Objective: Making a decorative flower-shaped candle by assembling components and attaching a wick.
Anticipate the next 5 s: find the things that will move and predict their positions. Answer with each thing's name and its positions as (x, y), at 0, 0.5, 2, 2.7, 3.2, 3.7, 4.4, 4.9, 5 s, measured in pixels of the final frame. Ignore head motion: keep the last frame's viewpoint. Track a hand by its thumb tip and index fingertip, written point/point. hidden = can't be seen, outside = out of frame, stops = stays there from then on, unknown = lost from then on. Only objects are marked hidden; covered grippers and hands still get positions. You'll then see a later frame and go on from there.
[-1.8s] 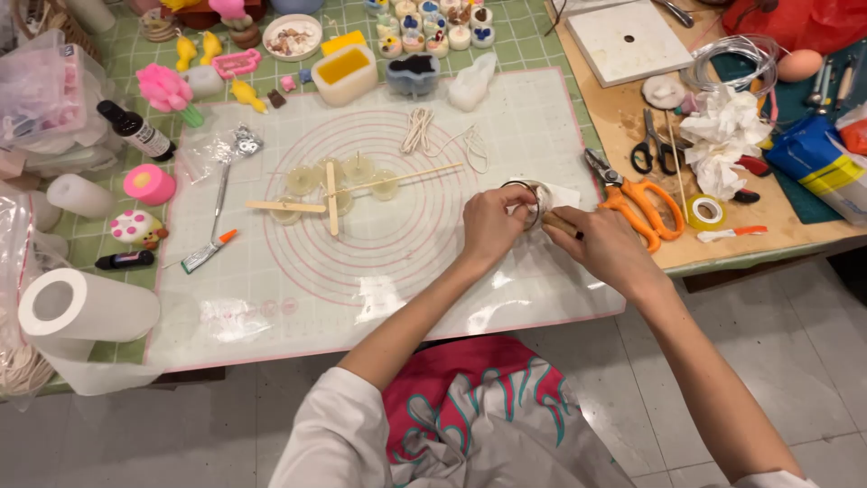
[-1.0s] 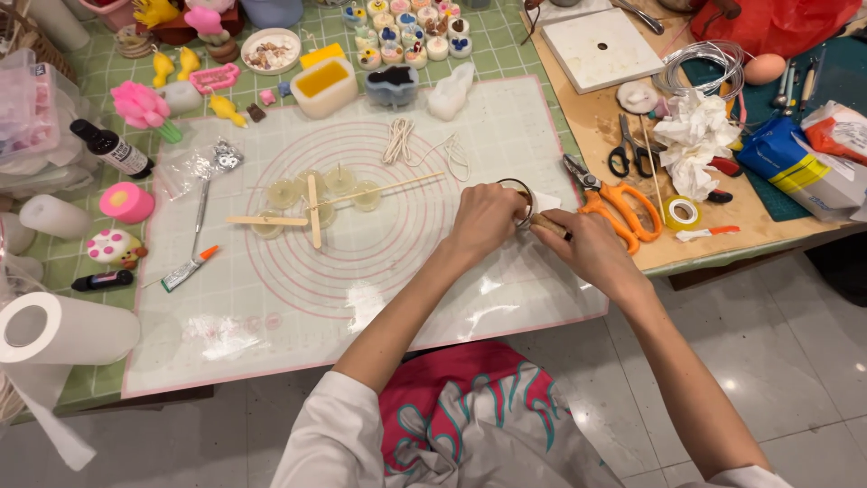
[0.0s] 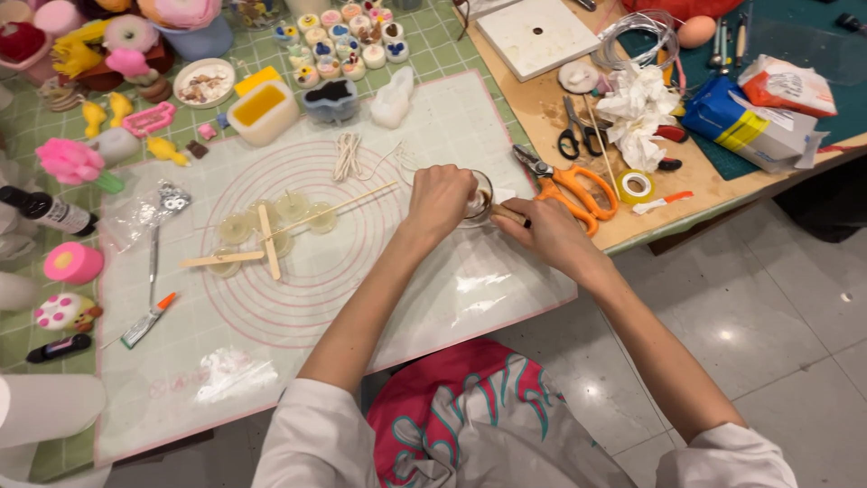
small glass pitcher with wooden handle: (475, 197) (477, 194) (469, 202) (546, 51) (529, 27) (537, 42) stops
crumpled white tissue: (474, 201) (474, 200) (471, 208) (462, 171) (490, 187) (440, 154) (463, 187) (455, 181) (452, 185)
flat white paper towel sheet: (480, 203) (480, 203) (480, 203) (480, 203) (480, 203) (480, 203) (473, 195) (458, 187) (454, 191)
left hand: (463, 196)/(467, 194) (464, 198)/(473, 200) (462, 199)/(473, 201) (452, 184)/(457, 172) (475, 198)/(477, 189) (427, 163)/(433, 156) (426, 205)/(420, 194) (377, 234)/(384, 232) (379, 234)/(386, 231)
right hand: (496, 222)/(500, 214) (493, 219)/(499, 213) (491, 221)/(496, 211) (579, 59)/(567, 85) (542, 33)/(550, 55) (493, 178)/(496, 159) (480, 176)/(485, 159) (453, 200)/(456, 174) (454, 198)/(456, 181)

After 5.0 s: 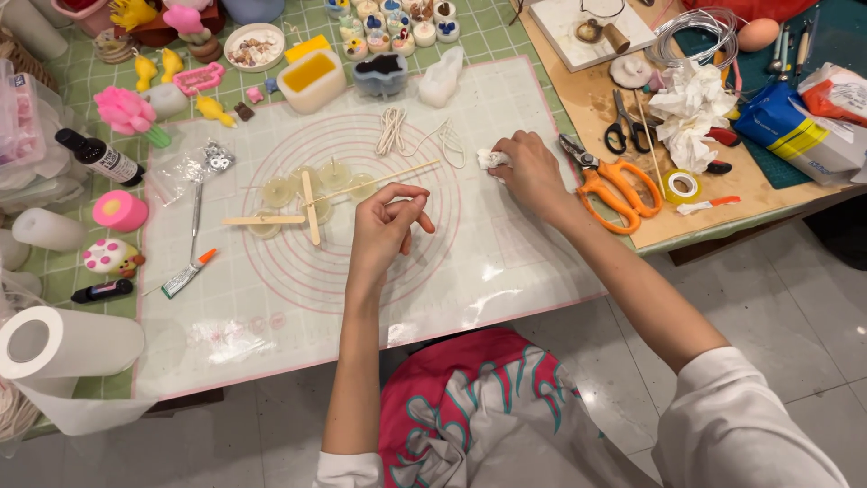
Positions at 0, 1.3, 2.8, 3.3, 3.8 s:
translucent silicone mat with pink circles: (363, 213) (376, 206) (382, 220) stops
left hand: (422, 198)/(428, 196) (443, 211)/(450, 212) (335, 246)/(341, 243) (332, 253)/(339, 250) (316, 256)/(325, 252)
right hand: (491, 174)/(495, 157) (570, 206)/(560, 198) (532, 71)/(552, 70) stops

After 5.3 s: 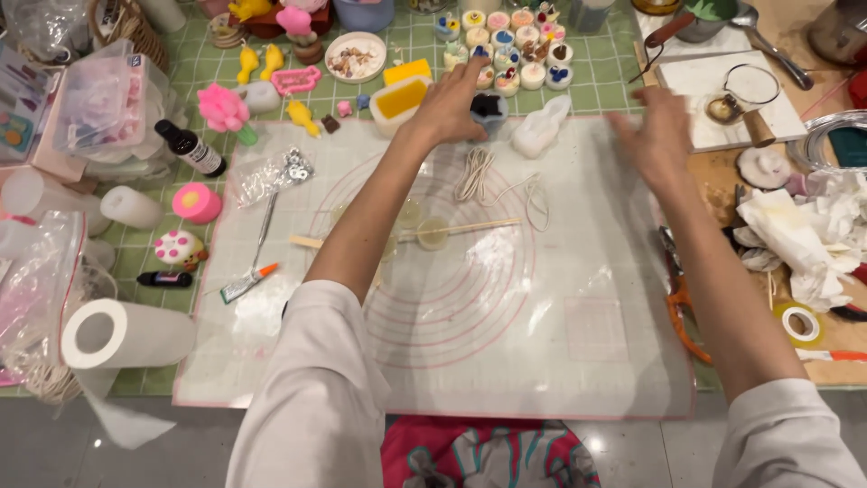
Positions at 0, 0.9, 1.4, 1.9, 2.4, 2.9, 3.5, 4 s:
empty white silicone mold: (540, 126) (568, 138) (586, 167) stops
gray silicone mold with black wax: (486, 110) (493, 109) (494, 108) (493, 107) (492, 107) (491, 104) (493, 92) (487, 56)
left hand: (481, 140)/(486, 61) (451, 123)/(474, 59) (452, 123)/(475, 57) (471, 136)/(477, 56) (471, 135)/(476, 56) (472, 130)/(474, 53) (471, 120)/(473, 38) (465, 87)/outside
right hand: (610, 117)/(634, 98) (557, 164)/(555, 132) (527, 137)/(533, 105) (507, 140)/(519, 96) (506, 138)/(519, 99) (506, 134)/(519, 96) (508, 123)/(521, 85) (504, 87)/(517, 49)

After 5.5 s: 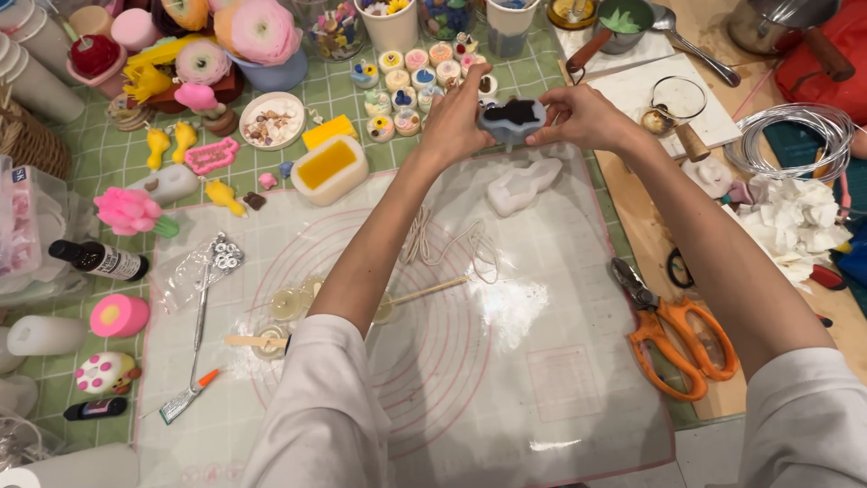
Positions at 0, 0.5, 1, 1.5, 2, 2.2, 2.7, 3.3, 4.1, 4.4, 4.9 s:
translucent silicone mat with pink circles: (386, 332) (386, 332) (386, 332) (386, 332) (386, 332) (386, 332) (386, 332) (359, 327) (362, 319) (367, 318) (392, 301)
gray silicone mold with black wax: (512, 119) (526, 119) (531, 120) (532, 118) (530, 117) (530, 116) (508, 117) stops
left hand: (492, 145)/(487, 68) (507, 144)/(503, 67) (512, 145)/(509, 69) (510, 143)/(506, 67) (509, 142)/(505, 69) (509, 143)/(504, 69) (482, 135)/(480, 72) (259, 216)/(254, 184) (189, 372)/(187, 331) (189, 373)/(185, 330) (63, 270)/(49, 254)
right hand: (531, 144)/(541, 111) (545, 145)/(553, 106) (549, 143)/(558, 104) (547, 142)/(553, 107) (546, 141)/(550, 102) (546, 140)/(552, 101) (562, 133)/(563, 110) (544, 160)/(554, 143) (536, 155)/(552, 148) (539, 154)/(556, 151) (550, 140)/(565, 138)

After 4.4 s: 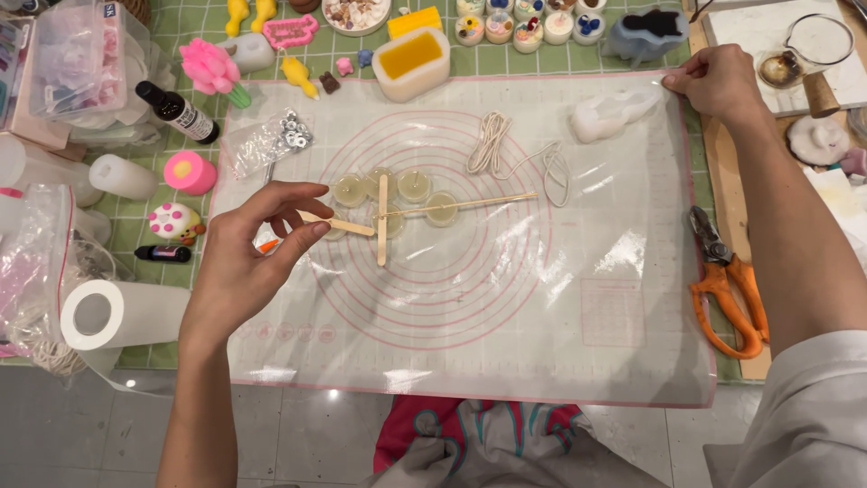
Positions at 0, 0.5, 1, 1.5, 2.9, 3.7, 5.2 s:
translucent silicone mat with pink circles: (443, 228) (457, 220) (461, 216) (467, 195) stops
pink tulip bouquet candle with green stem: (213, 69) (213, 69) (213, 69) (213, 69) (213, 69) (213, 69) (254, 19)
left hand: (323, 230)/(323, 187) (190, 115)/(179, 96) (213, 126)/(200, 104) (229, 156)/(208, 130) (247, 221)/(237, 192) (251, 221)/(240, 198) (268, 40)/outside
right hand: (665, 82)/(685, 82) (670, 71)/(687, 72) (684, 69)/(702, 63) (702, 47)/(694, 39) (725, 140)/(715, 134) (716, 148)/(707, 148) (637, 104)/(613, 128)

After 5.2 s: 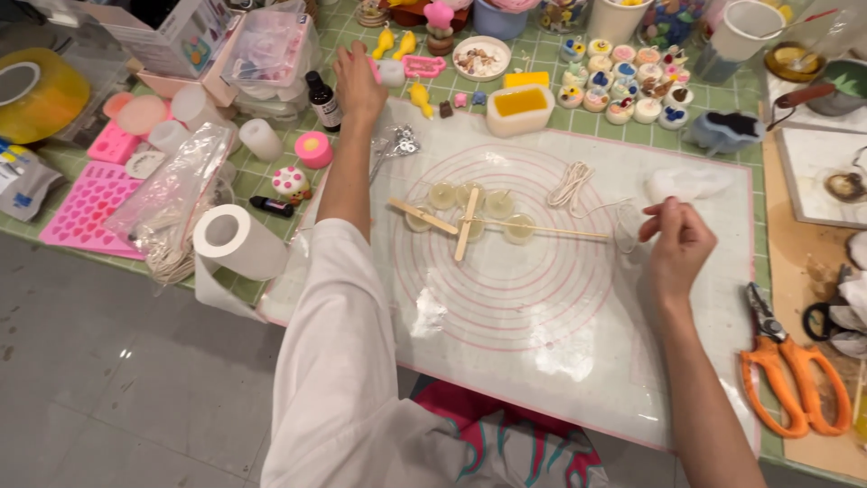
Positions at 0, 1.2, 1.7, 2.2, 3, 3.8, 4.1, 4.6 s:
pink tulip bouquet candle with green stem: (374, 70) (671, 292) (663, 287) (679, 280) (732, 331) (764, 302) (748, 302) (728, 289)
left hand: (378, 88)/(364, 51) (662, 271)/(680, 247) (672, 278)/(679, 251) (719, 316)/(725, 252) (726, 378)/(838, 311) (671, 308)/(675, 261) (715, 357)/(728, 295) (651, 326)/(672, 271)
right hand: (672, 200)/(648, 217) (737, 342)/(709, 298) (717, 335)/(704, 302) (694, 336)/(694, 304) (672, 335)/(681, 312) (756, 308)/(746, 319) (751, 309)/(730, 316) (685, 303)/(675, 306)

